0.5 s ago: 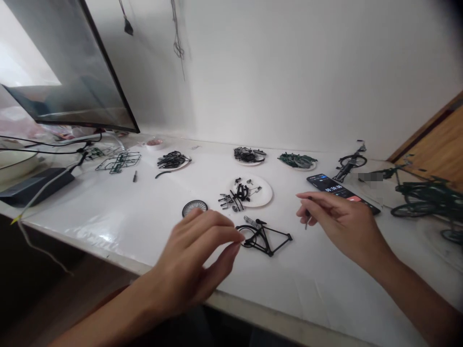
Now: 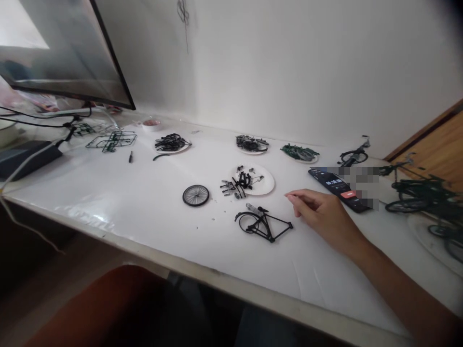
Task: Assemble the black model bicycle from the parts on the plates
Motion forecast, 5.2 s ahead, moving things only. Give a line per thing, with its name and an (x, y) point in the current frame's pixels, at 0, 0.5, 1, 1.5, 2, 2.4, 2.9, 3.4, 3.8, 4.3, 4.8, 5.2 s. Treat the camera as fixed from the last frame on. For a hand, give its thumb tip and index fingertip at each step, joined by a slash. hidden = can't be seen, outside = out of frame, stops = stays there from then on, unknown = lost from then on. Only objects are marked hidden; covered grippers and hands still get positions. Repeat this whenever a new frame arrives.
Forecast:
small black screwdriver: (303, 204) (297, 200) (289, 212) (292, 215) (291, 215) (291, 214) (291, 214) (291, 197) hidden hidden hidden (285, 194)
right hand: (290, 198)/(287, 202) (293, 198)/(288, 197) (284, 184)/(281, 187) (283, 186)/(281, 189) (283, 186)/(280, 187) (282, 187)/(279, 187) (282, 187)/(279, 187) (279, 182)/(277, 181) (275, 181)/(277, 182) (277, 180)/(275, 183) (277, 181)/(284, 186) (282, 209)/(286, 216)

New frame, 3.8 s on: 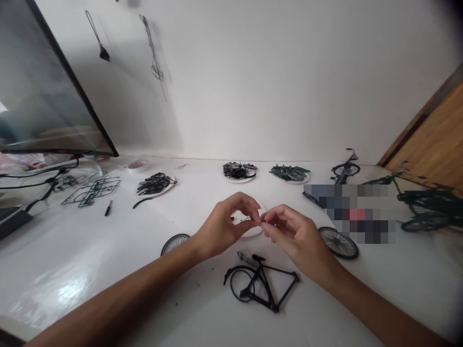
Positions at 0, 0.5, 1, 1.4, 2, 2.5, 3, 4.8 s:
left hand: (261, 222)/(259, 212) (262, 222)/(257, 212) (255, 225)/(254, 220) (247, 315)/(224, 283) (245, 283)/(231, 283) stops
right hand: (262, 222)/(265, 222) (264, 222)/(264, 222) (265, 221)/(274, 224) (279, 255)/(285, 265) (275, 256)/(284, 267) (274, 259)/(277, 266) (272, 255)/(276, 265) unknown

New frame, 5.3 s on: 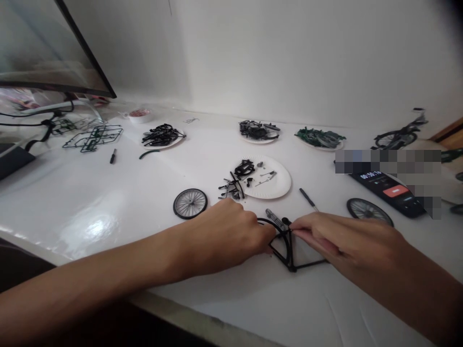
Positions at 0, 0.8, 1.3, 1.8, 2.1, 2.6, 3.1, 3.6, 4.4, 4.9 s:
black model bicycle frame: (287, 246) (291, 245) (295, 244) (294, 239) (294, 238) stops
small black screwdriver: (308, 199) (307, 199) (342, 190) (335, 196) (317, 205) (322, 210) (320, 204) (319, 204) (328, 207) (321, 210)
left hand: (272, 245)/(254, 239) (269, 245)/(253, 241) (270, 246)/(254, 248) (268, 241)/(256, 245) (249, 240)/(259, 251) (252, 237)/(258, 250) (261, 241)/(256, 251) stops

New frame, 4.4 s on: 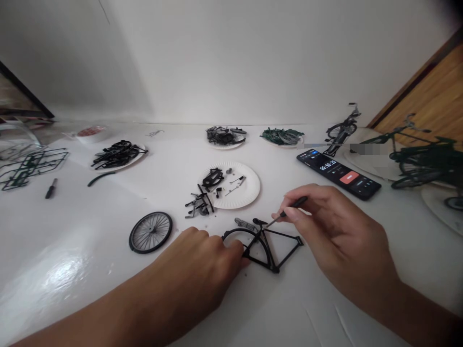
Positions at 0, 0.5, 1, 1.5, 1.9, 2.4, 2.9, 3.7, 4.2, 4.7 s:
small black screwdriver: (287, 210) (281, 215) (280, 215) (274, 217) (275, 219) (269, 223) (277, 220) (263, 217) (269, 209) (269, 210)
left hand: (233, 259)/(228, 273) (232, 258)/(228, 271) (227, 256)/(227, 273) (231, 256)/(225, 270) (231, 256)/(223, 269) (250, 260)/(231, 259) (252, 261)/(256, 237) (252, 258)/(255, 228) (253, 258)/(252, 234) (254, 259)/(251, 236)
right hand: (287, 209)/(287, 201) (282, 215)/(276, 208) (280, 218)/(270, 206) (278, 219)/(267, 202) (277, 219)/(269, 213) (280, 222)/(266, 218) (280, 217)/(274, 218) (265, 209)/(253, 201) (266, 204)/(264, 199) (271, 201)/(266, 196)

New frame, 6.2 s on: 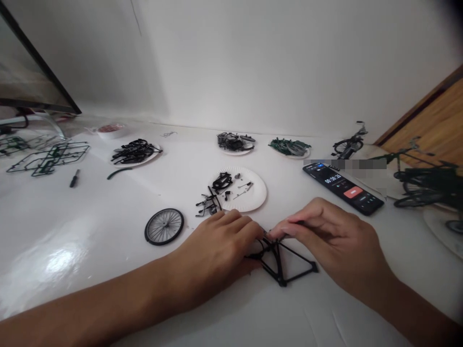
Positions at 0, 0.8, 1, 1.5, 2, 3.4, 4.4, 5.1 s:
black model bicycle frame: (278, 260) (280, 260) (280, 260) (280, 260) (280, 260) (280, 262) (262, 222) (284, 222)
small black screwdriver: (282, 236) (294, 233) (293, 233) (297, 230) (299, 231) (288, 242) (270, 190) (270, 190)
left hand: (261, 259)/(260, 243) (260, 260)/(270, 250) (259, 259)/(271, 251) (262, 262)/(268, 254) (263, 262)/(269, 246) (258, 262)/(266, 247) (241, 227)/(260, 209) (226, 193)/(232, 176)
right hand: (284, 223)/(294, 230) (298, 223)/(298, 236) (304, 221)/(286, 224) (293, 225)/(288, 236) (291, 227)/(295, 237) (302, 240)/(293, 230) (275, 229)/(270, 212) (293, 222)/(287, 219)

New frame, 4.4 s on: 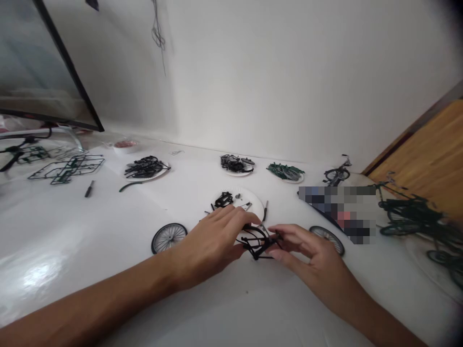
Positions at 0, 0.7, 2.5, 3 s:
black model bicycle frame: (259, 241) (279, 241) (259, 265) (259, 265)
left hand: (241, 244)/(258, 227) (229, 211)/(235, 196) (194, 188)/(192, 183) (217, 212)/(211, 211)
right hand: (271, 247)/(267, 231) (286, 241)/(281, 238) unknown

